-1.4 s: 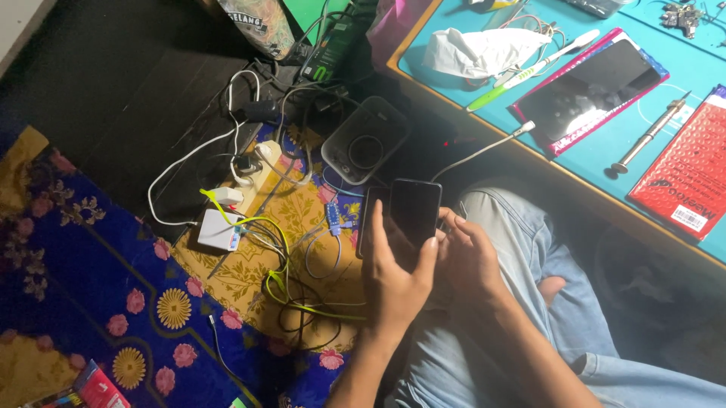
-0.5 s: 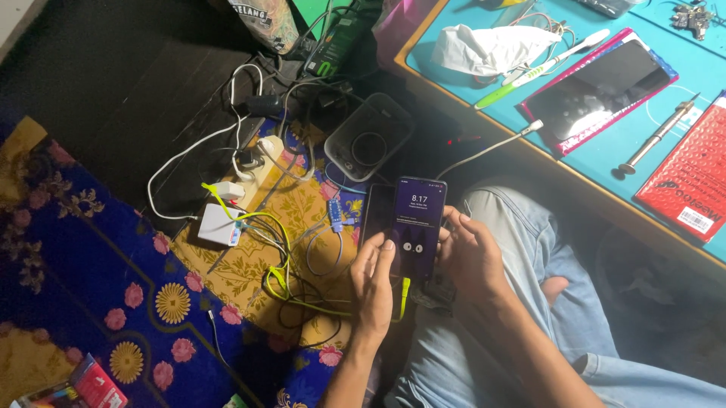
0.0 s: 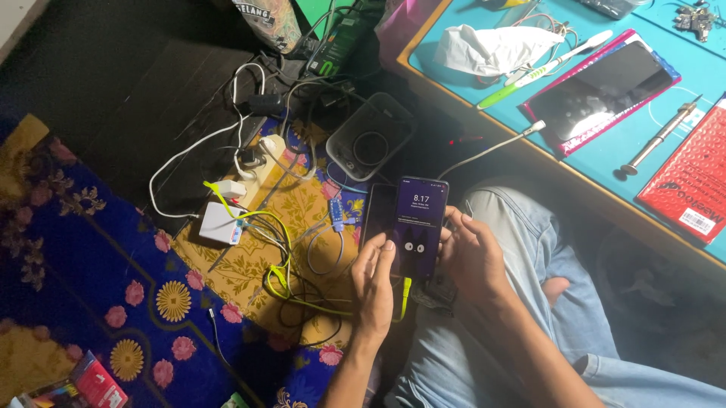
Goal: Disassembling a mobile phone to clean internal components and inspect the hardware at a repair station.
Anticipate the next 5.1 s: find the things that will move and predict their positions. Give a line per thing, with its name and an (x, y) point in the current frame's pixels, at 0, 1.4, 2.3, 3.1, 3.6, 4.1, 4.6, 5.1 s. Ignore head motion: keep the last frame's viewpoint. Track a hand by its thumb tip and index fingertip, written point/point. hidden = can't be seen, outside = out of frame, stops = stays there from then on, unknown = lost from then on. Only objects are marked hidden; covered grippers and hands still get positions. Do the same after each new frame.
neon yellow charging cable: (278, 275) (261, 284) (272, 285) (282, 274) stops
thin black cable: (219, 347) (219, 347) (219, 347) (229, 386) (234, 355) (239, 345) stops
grey charging cable: hidden (283, 333) (283, 333) (283, 333) (283, 333) (254, 321) (331, 310) (338, 306)
left hand: (389, 245)/(391, 237) (400, 273)/(389, 265) (393, 295)/(384, 297) (259, 339)/(254, 332) (275, 360)/(274, 359) (297, 324)/(306, 318) (396, 288)/(406, 297) (401, 280)/(414, 285)

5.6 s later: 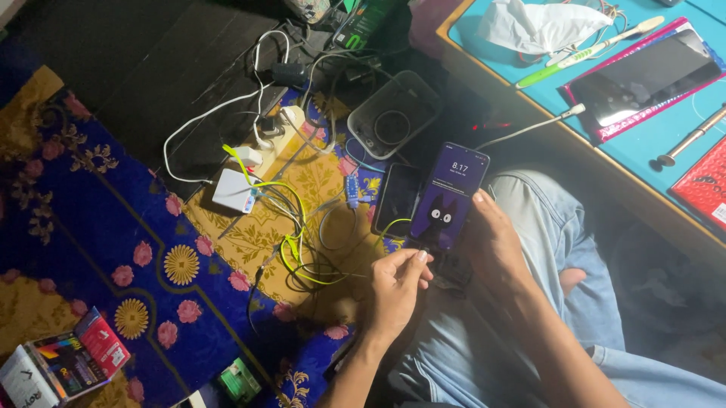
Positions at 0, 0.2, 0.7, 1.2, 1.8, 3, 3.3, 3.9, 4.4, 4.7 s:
grey charging cable: (355, 274) (355, 273) (354, 275) (355, 276) (386, 274) stops
left hand: (422, 252)/(434, 262) (422, 249)/(427, 255) (411, 259)/(395, 232) (415, 256)/(398, 227) (362, 242)/(346, 218) (360, 263)/(341, 221) stops
right hand: (471, 194)/(451, 188) (479, 195)/(458, 181) (490, 191)/(453, 188) (493, 192)/(452, 185) (494, 197)/(456, 177) (495, 201)/(454, 183) stops

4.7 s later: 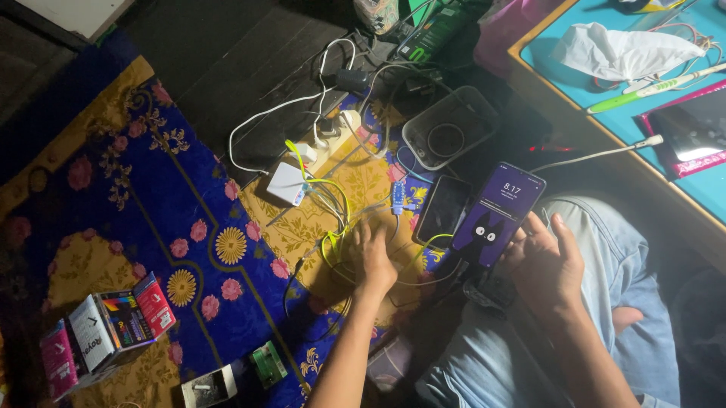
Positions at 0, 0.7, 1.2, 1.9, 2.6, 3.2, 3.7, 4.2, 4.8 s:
left hand: (400, 268)/(385, 225) (400, 268)/(385, 224) (399, 266)/(384, 224) (401, 268)/(386, 226) (401, 268)/(385, 225) (402, 269)/(385, 225) (401, 269)/(385, 225) (401, 268)/(386, 225) (407, 235)/(398, 219)
right hand: (554, 224)/(511, 203) (555, 223)/(509, 200) (555, 220)/(508, 199) (555, 222)/(510, 199) (553, 224)/(512, 203) (553, 223)/(513, 202) (519, 226)/(508, 201) (521, 229)/(513, 200) (522, 232)/(512, 203)

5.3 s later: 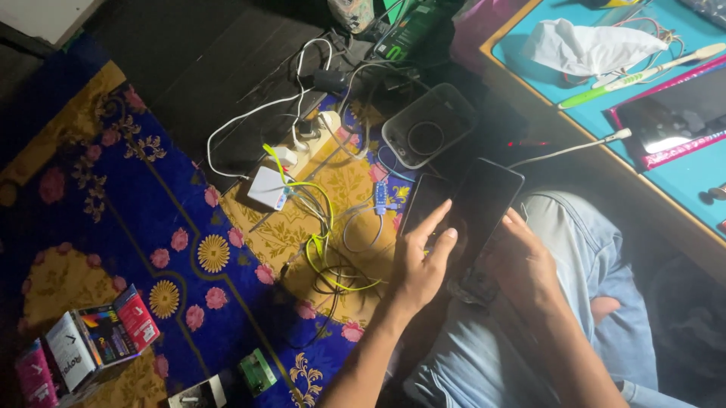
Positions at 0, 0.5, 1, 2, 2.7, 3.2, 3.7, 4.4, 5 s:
left hand: (452, 229)/(454, 200) (455, 229)/(452, 199) (455, 230)/(451, 199) (392, 251)/(378, 217) (387, 264)/(373, 227) (388, 263)/(372, 228) (388, 262)/(373, 228) (390, 255)/(367, 222) (454, 258)/(444, 252)
right hand: (499, 223)/(486, 193) (498, 225)/(485, 191) (504, 227)/(487, 195) (511, 232)/(488, 196) (510, 230)/(491, 197) (511, 230)/(491, 197) (512, 228)/(490, 196) (515, 223)/(491, 198) (525, 218)/(494, 202)

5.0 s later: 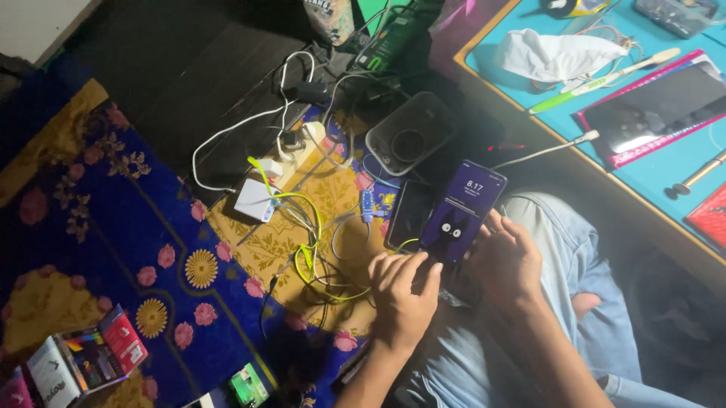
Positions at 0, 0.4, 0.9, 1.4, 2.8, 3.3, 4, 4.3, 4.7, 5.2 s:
smartphone with back cover removed: (463, 212) (464, 213) (464, 212) (464, 213) (563, 242) outside outside outside outside outside
grey charging cable: (357, 287) (370, 284) (374, 281) (373, 282) (460, 280) hidden hidden hidden hidden hidden
left hand: (437, 262)/(427, 257) (439, 261)/(432, 260) (439, 263)/(433, 260) (440, 262)/(434, 261) (460, 261)/(465, 251) outside outside outside outside outside
right hand: (503, 221)/(472, 206) (503, 220)/(470, 204) (512, 217)/(475, 207) (513, 217)/(474, 209) (636, 255)/(585, 227) outside outside outside outside outside

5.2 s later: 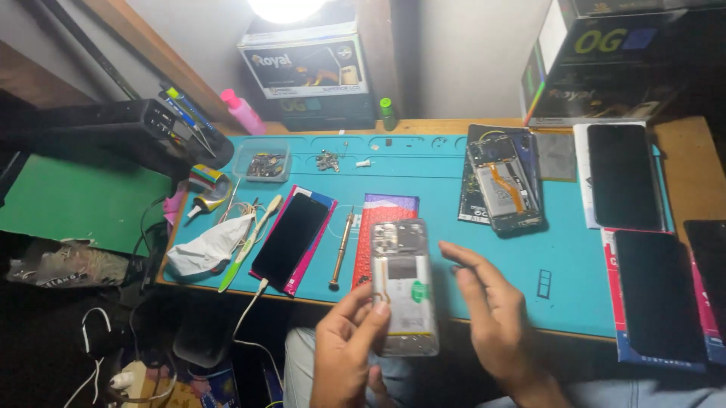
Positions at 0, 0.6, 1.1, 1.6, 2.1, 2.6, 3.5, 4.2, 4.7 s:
smartphone with back cover removed: (404, 287) (404, 277) (413, 289) (410, 284) (407, 293) (442, 290) (505, 299) (493, 300) (492, 300)
white cloth: (209, 248) (209, 248) (220, 236) (236, 237) (358, 297) (437, 287) (467, 251) (461, 238) (459, 240)
left hand: (386, 305)/(387, 283) (385, 296)/(388, 272) (205, 261)/(214, 249) (211, 254)/(207, 256) (350, 334)/(346, 345) (418, 311)/(424, 314) (448, 252)/(453, 260) (448, 251)/(448, 238) (447, 250)/(445, 251)
right hand: (463, 271)/(442, 248) (442, 261)/(427, 247) (405, 274)/(399, 245) (418, 280)/(431, 217) (396, 316)/(395, 308) (443, 297)/(446, 296) (504, 301)/(509, 250) (489, 300)/(498, 244) (488, 304)/(495, 246)

